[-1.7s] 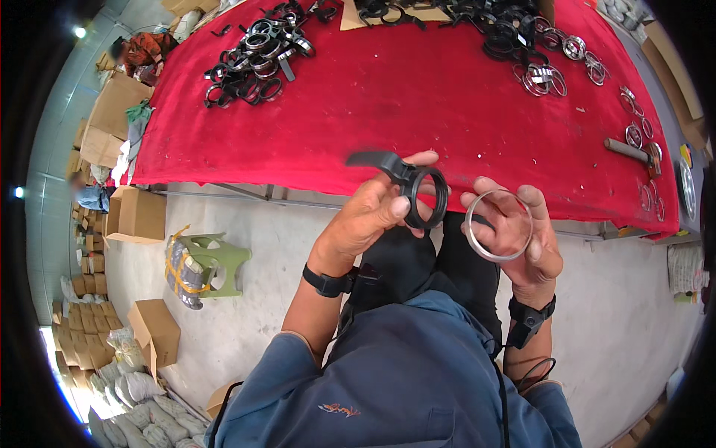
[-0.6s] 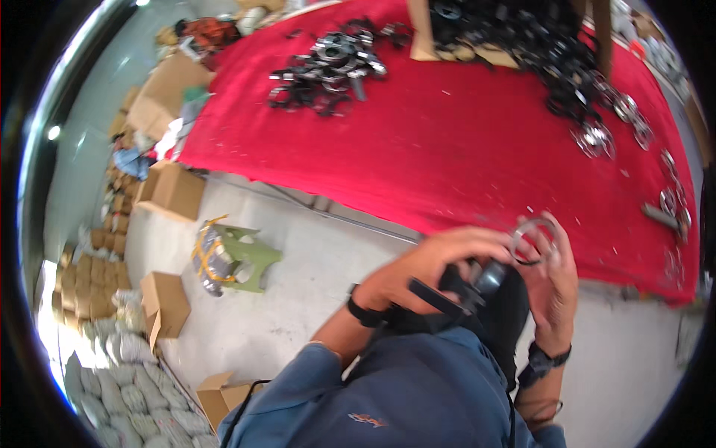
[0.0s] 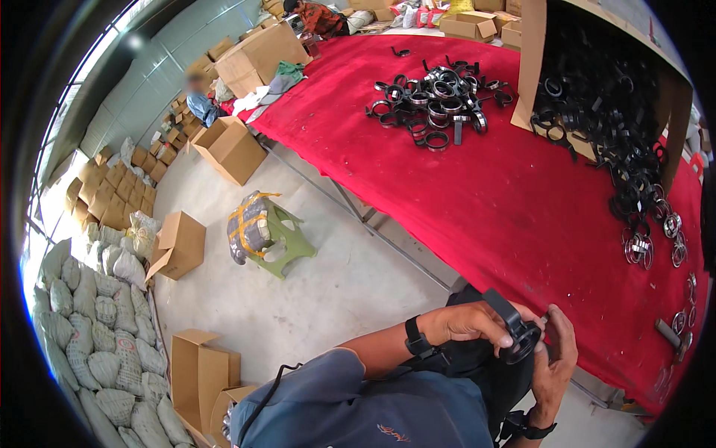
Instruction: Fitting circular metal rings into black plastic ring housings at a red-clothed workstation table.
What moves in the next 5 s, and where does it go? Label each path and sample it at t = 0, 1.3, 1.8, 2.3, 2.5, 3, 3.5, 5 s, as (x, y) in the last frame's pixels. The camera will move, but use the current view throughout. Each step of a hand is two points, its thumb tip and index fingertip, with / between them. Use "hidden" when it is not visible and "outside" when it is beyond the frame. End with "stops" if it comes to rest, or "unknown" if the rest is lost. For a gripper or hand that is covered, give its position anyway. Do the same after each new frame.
black plastic ring housing with handle: (519, 339) (523, 299) (526, 315) (524, 318) (529, 324) (540, 302) (538, 312) (526, 313)
silver metal ring: (539, 334) (570, 323) (534, 323) (531, 322) (536, 328) (542, 311) (538, 317) (533, 321)
left hand: (505, 348)/(538, 328) (520, 303)/(533, 275) (523, 328)/(535, 286) (513, 337)/(531, 289) (519, 343)/(541, 298) (529, 312)/(530, 304) (528, 320)/(526, 309) (520, 328)/(541, 284)
right hand: (543, 339)/(563, 306) (605, 326)/(569, 300) (518, 348)/(547, 309) (514, 345)/(543, 309) (518, 351)/(547, 318) (526, 328)/(557, 301) (555, 329)/(564, 304) (507, 338)/(551, 296)

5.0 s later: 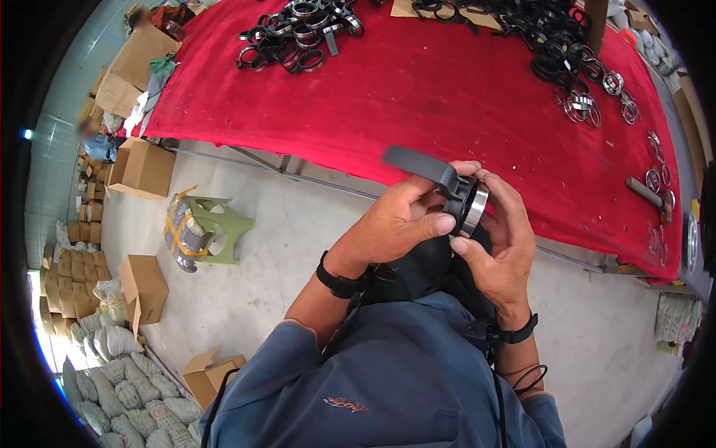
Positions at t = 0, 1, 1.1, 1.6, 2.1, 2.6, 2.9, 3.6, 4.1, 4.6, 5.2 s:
black plastic ring housing with handle: (462, 203) (458, 204) (456, 203) (467, 186) (496, 188) (499, 188) (481, 175) (467, 182) (258, 14) (246, 55) (246, 55)
silver metal ring: (474, 209) (459, 209) (457, 208) (460, 191) (489, 196) (489, 198) (472, 182) (473, 180) (260, 6) hidden hidden
black plastic ring housing with handle: hidden hidden hidden hidden hidden hidden hidden hidden hidden outside (451, 19)
black plastic ring housing with handle: hidden hidden hidden hidden hidden hidden hidden hidden hidden (447, 10) (463, 38)
left hand: (457, 224)/(469, 164) (438, 220)/(453, 182) (436, 219)/(450, 187) (440, 171)/(446, 179) (475, 178)/(464, 185) (474, 177)/(465, 193) (460, 160)/(445, 187) (467, 184)/(460, 158) (251, 12)/(262, 17) (438, 10)/outside (446, 29)/(439, 14)
right hand: (450, 240)/(487, 173) (497, 214)/(488, 177) (497, 208)/(482, 180) (476, 197)/(479, 184) (522, 160)/(499, 189) (527, 153)/(501, 190) (506, 139)/(488, 179) (506, 137)/(486, 171) (576, 168)/(551, 179) (564, 176)/(551, 195) (565, 178)/(554, 198)

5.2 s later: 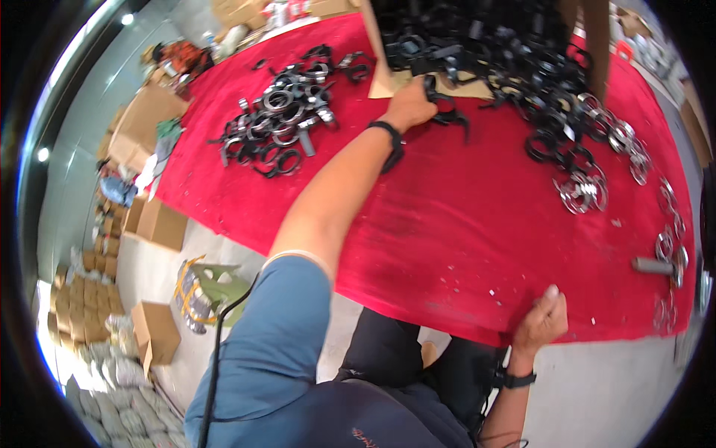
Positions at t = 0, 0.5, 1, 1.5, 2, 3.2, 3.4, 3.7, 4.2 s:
black plastic ring housing with handle: (432, 92) (428, 199) (389, 228) (387, 227) (403, 237) (398, 304) (406, 310) (419, 324) (424, 381)
silver metal ring: hidden hidden (583, 184) (623, 193) (524, 310) (466, 375) (447, 373) (457, 382) (476, 430)
black plastic ring housing with handle: (445, 115) (489, 199) stops
black plastic ring housing with handle: (443, 103) (456, 166) stops
left hand: (427, 105)/(418, 87) (441, 197)/(431, 202) (394, 226)/(394, 219) (392, 222)/(397, 220) (381, 220)/(398, 228) (397, 291)/(413, 272) (419, 293)/(415, 269) (395, 305)/(419, 287) (412, 422)/(436, 316)
right hand: (554, 286)/(541, 306) (567, 260)/(559, 274) (587, 201)/(592, 161) (646, 188)/(622, 179) (574, 338)/(533, 240) (496, 417)/(469, 311) (479, 413)/(455, 313) (469, 423)/(476, 325) outside/(501, 394)

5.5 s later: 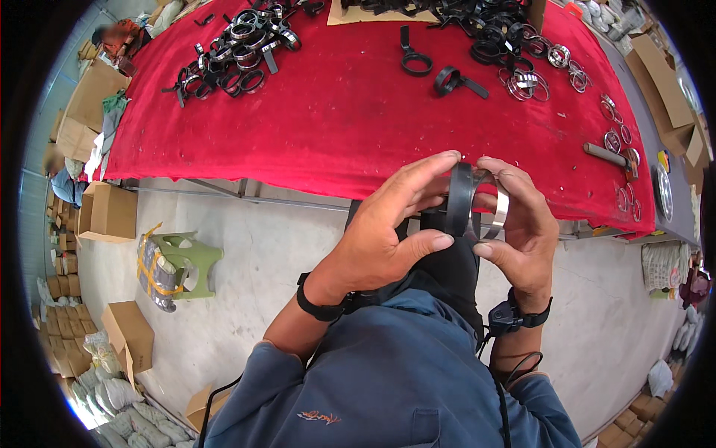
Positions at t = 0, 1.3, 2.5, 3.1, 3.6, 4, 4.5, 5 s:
black plastic ring housing with handle: (460, 200) (478, 220) (463, 201) (446, 194) (225, 50) hidden hidden hidden
silver metal ring: (491, 207) (485, 226) (464, 196) (446, 194) hidden hidden hidden hidden
black plastic ring housing with handle: (447, 81) (447, 81) (447, 81) (447, 81) (447, 81) (447, 81) (450, 80) (434, 126)
silver metal ring: hidden hidden hidden hidden (536, 81) (541, 92) (540, 142) (540, 143)
left hand: (451, 243)/(444, 154) (457, 244)/(482, 191) (454, 164)/(439, 186) (440, 185)/(433, 178) (207, 56)/(221, 59) (365, 101)/(364, 97) (443, 87)/(436, 77) (411, 107)/(422, 105)
right hand: (475, 254)/(500, 171) (523, 171)/(487, 198) (502, 142)/(485, 186) (504, 141)/(463, 169) (532, 135)/(526, 145) (536, 111)/(542, 105) (547, 133)/(538, 149) (523, 152)/(536, 127)

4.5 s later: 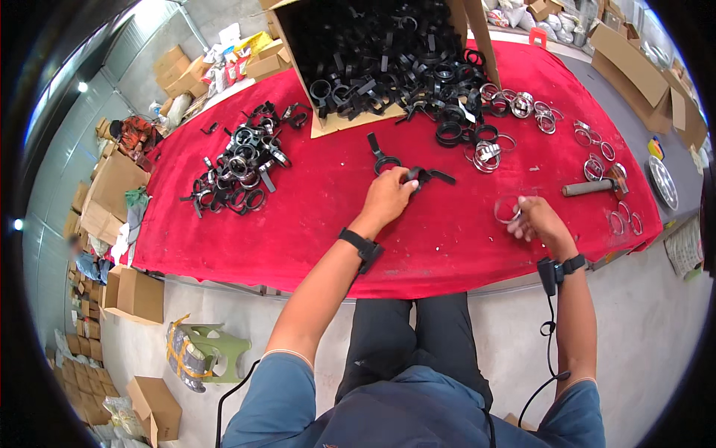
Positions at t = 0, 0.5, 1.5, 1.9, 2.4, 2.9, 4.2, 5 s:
black plastic ring housing with handle: (413, 179) (394, 234) (433, 391) (381, 320) (384, 321) (396, 327) (407, 309) (424, 333)
silver metal ring: (509, 211) (510, 211) (441, 293) (436, 306) (410, 328) (403, 329) (406, 316) (411, 338)
left hand: (413, 183)/(407, 174) (381, 216)/(392, 209) (443, 403)/(451, 378) (404, 349)/(398, 282) (403, 354)/(393, 277) (410, 348)/(407, 291) (411, 331)/(408, 299) (431, 312)/(419, 322)
right hand: (520, 194)/(515, 212) (501, 221)/(509, 191) (483, 317)/(466, 238) (492, 303)/(471, 250) (445, 354)/(452, 282) (426, 357)/(439, 288) (431, 315)/(448, 279) (465, 278)/(454, 307)

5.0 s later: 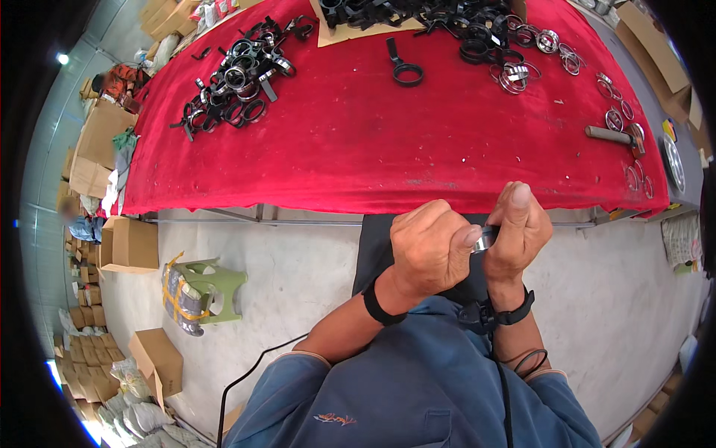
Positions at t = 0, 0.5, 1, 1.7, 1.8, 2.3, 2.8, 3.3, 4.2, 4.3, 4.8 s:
black plastic ring housing with handle: (483, 239) (463, 197) (464, 204) (225, 58) hidden hidden hidden hidden hidden hidden hidden
silver metal ring: (481, 240) (463, 197) (464, 203) (225, 58) hidden hidden hidden hidden hidden hidden hidden
silver metal ring: hidden hidden hidden hidden (519, 75) (517, 74) (487, 102) (457, 95) (475, 81) stops
silver metal ring: hidden hidden hidden hidden (521, 73) (521, 73) (500, 100) (526, 134) (464, 149) (452, 147) (456, 172)
left hand: (480, 218)/(461, 232) (429, 150)/(444, 188) (443, 172)/(445, 193) (216, 65)/(230, 65) (317, 67)/(313, 62) (458, 116)/(455, 101) (500, 131)/(475, 69) (470, 107)/(436, 70) (478, 188)/(444, 124) (463, 185)/(434, 118) (447, 206)/(465, 134)
right hand: (521, 181)/(498, 218) (519, 151)/(480, 181) (502, 158)/(475, 187) (518, 180)/(488, 194) (526, 175)/(497, 189) (528, 77)/(528, 64) (503, 112)/(495, 106) (538, 144)/(520, 137) (475, 142)/(429, 147) (492, 137)/(437, 136) (496, 141)/(436, 135)

